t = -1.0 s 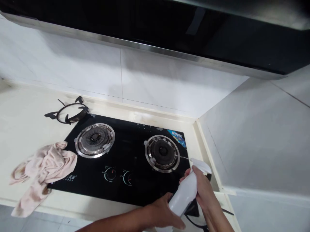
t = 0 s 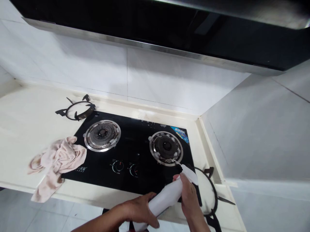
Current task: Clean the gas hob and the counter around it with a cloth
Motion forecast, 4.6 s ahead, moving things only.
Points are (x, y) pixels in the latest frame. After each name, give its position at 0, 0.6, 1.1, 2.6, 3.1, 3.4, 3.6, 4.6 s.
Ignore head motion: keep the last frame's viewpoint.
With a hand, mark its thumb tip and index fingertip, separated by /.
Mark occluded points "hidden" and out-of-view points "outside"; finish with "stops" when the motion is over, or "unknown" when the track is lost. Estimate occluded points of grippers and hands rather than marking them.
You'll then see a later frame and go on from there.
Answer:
white spray bottle: (165, 199) (153, 202) (143, 195) outside outside outside outside (6, 89)
pink cloth: (58, 162) (58, 162) (58, 162) (58, 162) (58, 165) (57, 160) (54, 157) (57, 156)
left hand: outside/(158, 200) outside/(148, 203) (130, 231)/(138, 195) outside outside outside unknown
right hand: (181, 175)/(174, 177) (169, 180)/(165, 179) (159, 192)/(155, 180) unknown

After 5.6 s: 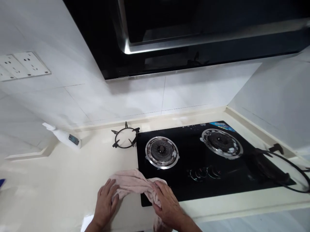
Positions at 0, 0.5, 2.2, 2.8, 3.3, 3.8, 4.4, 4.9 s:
pink cloth: (137, 185) (123, 185) (123, 182) (119, 179) (125, 184) (139, 194) (136, 186) (155, 191)
left hand: (116, 195)/(119, 187) (108, 190)/(107, 185) (108, 190)/(107, 184) (109, 185)/(109, 183) (122, 184)/(115, 177) (132, 194)/(130, 186) (131, 194)/(128, 186) (134, 197)/(130, 185)
right hand: (159, 204)/(152, 186) (136, 201)/(132, 199) (140, 190)/(138, 186) (127, 186)/(128, 179) (140, 198)/(133, 189) (156, 199)/(154, 190) (145, 190)/(143, 177) (180, 200)/(177, 189)

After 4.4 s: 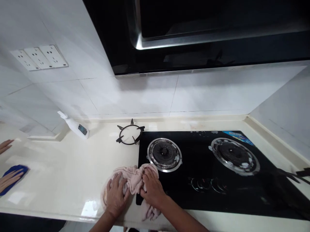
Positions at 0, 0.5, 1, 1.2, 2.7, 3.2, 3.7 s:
pink cloth: (133, 182) (151, 190) (142, 185) (137, 185) (123, 175) (128, 172) (151, 191)
left hand: (128, 188)/(127, 180) (130, 192)/(128, 179) (129, 190)/(133, 177) (130, 193)/(137, 179) unknown
right hand: (142, 187)/(141, 174) (176, 205)/(174, 193) (153, 197)/(155, 180) (141, 197)/(142, 178) (135, 193)/(135, 178) (138, 171)/(139, 171) (153, 190)/(160, 180)

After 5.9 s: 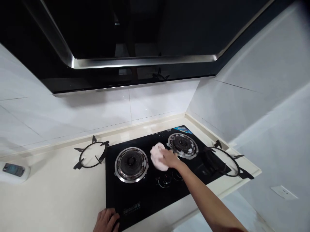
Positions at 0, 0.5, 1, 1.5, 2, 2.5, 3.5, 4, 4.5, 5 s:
pink cloth: (159, 157) (173, 157) (205, 174) (160, 207) (168, 224) (186, 199) outside outside outside (130, 228)
right hand: (159, 159)/(157, 150) (175, 163)/(171, 157) (207, 172)/(205, 168) (154, 228)/(155, 204) (190, 219)/(188, 214) (206, 186)/(202, 184) outside outside outside unknown

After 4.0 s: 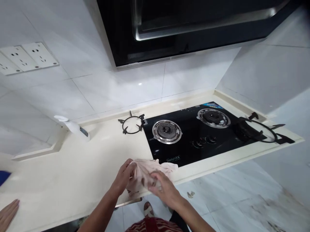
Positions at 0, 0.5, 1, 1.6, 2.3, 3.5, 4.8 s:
pink cloth: (145, 174) (120, 172) (177, 164) (177, 161) (141, 160) (130, 177) (121, 151)
left hand: (136, 163)/(134, 170) (101, 145)/(102, 150) (164, 165)/(165, 156) (175, 185)/(175, 171) (133, 163)/(132, 155) (127, 177)/(131, 169) (124, 150)/(123, 144)
right hand: (151, 186)/(151, 177) (135, 174)/(139, 181) unknown

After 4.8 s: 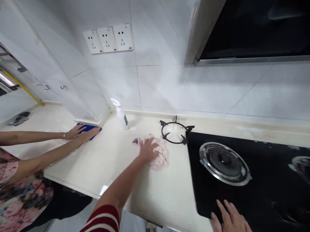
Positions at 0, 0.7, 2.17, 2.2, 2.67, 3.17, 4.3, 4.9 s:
pink cloth: (154, 152) (122, 160) (131, 199) (131, 198) (174, 208) (228, 226) outside outside
left hand: (157, 153)/(158, 146) (132, 161)/(125, 152) (132, 212)/(137, 205) (132, 212)/(137, 205) outside/(185, 222) outside (258, 226)/(265, 220) (229, 213)/(235, 207)
right hand: (214, 215)/(218, 198) (214, 215)/(219, 201) (215, 213)/(219, 200) (215, 213)/(218, 200) (224, 213)/(224, 202) outside outside outside

